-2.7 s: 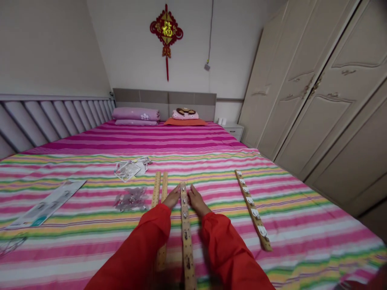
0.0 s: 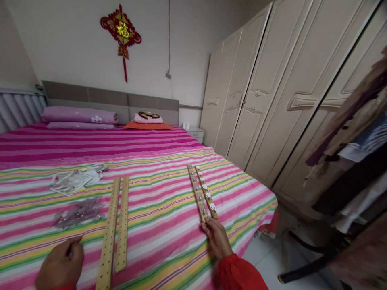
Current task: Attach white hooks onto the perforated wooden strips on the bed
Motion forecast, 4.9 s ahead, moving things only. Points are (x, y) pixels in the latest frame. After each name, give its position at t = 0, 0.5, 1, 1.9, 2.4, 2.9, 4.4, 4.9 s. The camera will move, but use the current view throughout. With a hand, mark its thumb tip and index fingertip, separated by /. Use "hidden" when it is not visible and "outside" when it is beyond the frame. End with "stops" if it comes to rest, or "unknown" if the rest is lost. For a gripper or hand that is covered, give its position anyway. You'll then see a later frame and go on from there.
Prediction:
perforated wooden strip: (123, 220) (123, 220) (123, 220) (147, 226) (143, 226) (137, 226) stops
clear adhesive hook: hidden hidden hidden hidden hidden (83, 217) (147, 268) (144, 256)
right hand: (206, 217)/(205, 218) (209, 219)/(209, 220) (146, 257)/(146, 267) (142, 267)/(145, 283) unknown

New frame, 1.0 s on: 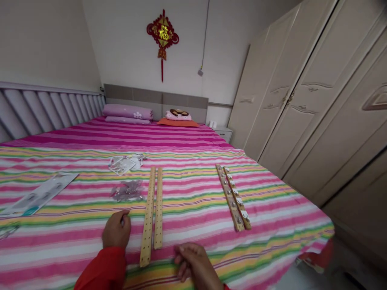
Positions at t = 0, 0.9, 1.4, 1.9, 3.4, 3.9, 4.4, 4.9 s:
perforated wooden strip: (159, 205) (176, 214) stops
clear adhesive hook: hidden hidden hidden (132, 194) (184, 254) (180, 242) (178, 243) (177, 245)
left hand: (125, 215)/(128, 211) (124, 216)/(128, 213) (139, 200)/(146, 197) (138, 195)/(136, 193) (180, 254)/(185, 246) (178, 237)/(175, 233) (177, 239)/(174, 238) (176, 242)/(172, 239)
right hand: (181, 243)/(179, 251) (177, 250)/(177, 265) unknown

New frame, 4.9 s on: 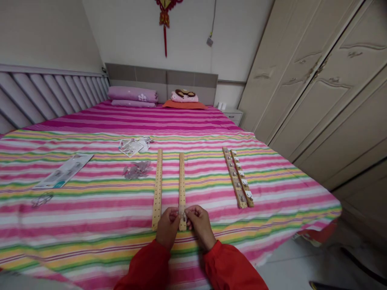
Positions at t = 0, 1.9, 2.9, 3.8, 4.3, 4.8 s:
clear adhesive hook: hidden hidden (135, 175) (168, 191) (182, 196) (181, 198)
right hand: (185, 208)/(187, 213) (190, 212)/(187, 222) (195, 206)/(192, 216) (186, 197)/(186, 204) (186, 195)/(186, 198) (184, 196)/(186, 200)

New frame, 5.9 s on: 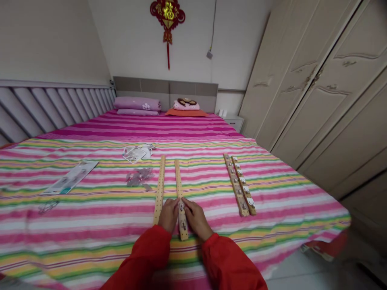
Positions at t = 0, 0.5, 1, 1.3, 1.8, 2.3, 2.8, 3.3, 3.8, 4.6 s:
clear adhesive hook: (147, 188) (147, 188) (147, 188) (147, 188) (146, 187) (152, 187) (179, 194) (182, 190) stops
left hand: (178, 205)/(182, 200) (179, 208)/(184, 202) (179, 208)/(182, 200) (180, 208)/(183, 202) (145, 190)/(148, 186) (151, 187)/(149, 186) (178, 193)/(174, 192) (183, 190)/(179, 190) (180, 191)/(179, 191) (180, 193)/(180, 188)
right hand: (186, 207)/(180, 198) (184, 207)/(178, 199) (184, 200)/(179, 199) (184, 201)/(179, 202) (186, 200)/(183, 201) (187, 200)/(184, 200) (187, 193)/(186, 196) (184, 191)/(184, 192) (185, 192)/(183, 192) (185, 193)/(182, 186)

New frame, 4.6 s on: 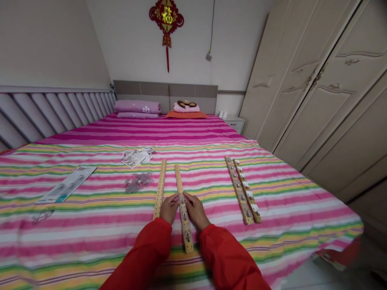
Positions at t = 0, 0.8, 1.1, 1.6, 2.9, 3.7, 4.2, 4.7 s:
clear adhesive hook: hidden hidden hidden hidden (141, 189) (142, 196) (150, 196) (186, 193)
clear adhesive hook: hidden hidden hidden hidden (133, 189) (131, 195) (137, 195) (141, 194)
left hand: (181, 200)/(181, 194) (180, 200)/(181, 193) (184, 203)/(187, 201) (156, 196)/(156, 190) (130, 194)/(128, 192) (133, 200)/(130, 195) (136, 199)/(133, 195) (147, 195)/(145, 190)
right hand: (185, 199)/(182, 192) (185, 198)/(179, 194) (183, 201)/(177, 204) (186, 199)/(183, 204) (188, 198)/(185, 201) (147, 195)/(147, 199) (155, 193)/(156, 197) (190, 190)/(191, 194)

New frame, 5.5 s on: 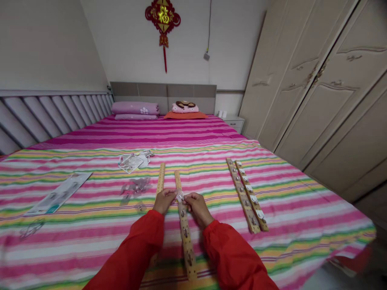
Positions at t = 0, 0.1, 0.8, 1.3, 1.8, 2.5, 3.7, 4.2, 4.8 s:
clear adhesive hook: (180, 197) (180, 196) (181, 195) (181, 197) (181, 198) (180, 206) stops
clear adhesive hook: (140, 209) (140, 209) (140, 209) (140, 209) (140, 209) (140, 209) (140, 209) (139, 207) (159, 206)
left hand: (180, 193)/(177, 193) (180, 192)/(178, 191) (181, 192)/(178, 192) (179, 193)/(176, 192) (178, 195)/(180, 192) (178, 197)/(180, 190) (161, 204)/(162, 198) (140, 208)/(143, 208) (159, 206)/(156, 202)
right hand: (185, 196)/(185, 200) (184, 196)/(186, 201) (185, 197)/(188, 203) (185, 198)/(187, 203) (184, 198)/(179, 192) (184, 194)/(181, 187) (186, 203)/(183, 207) (188, 202)/(186, 206) (185, 201)/(185, 202)

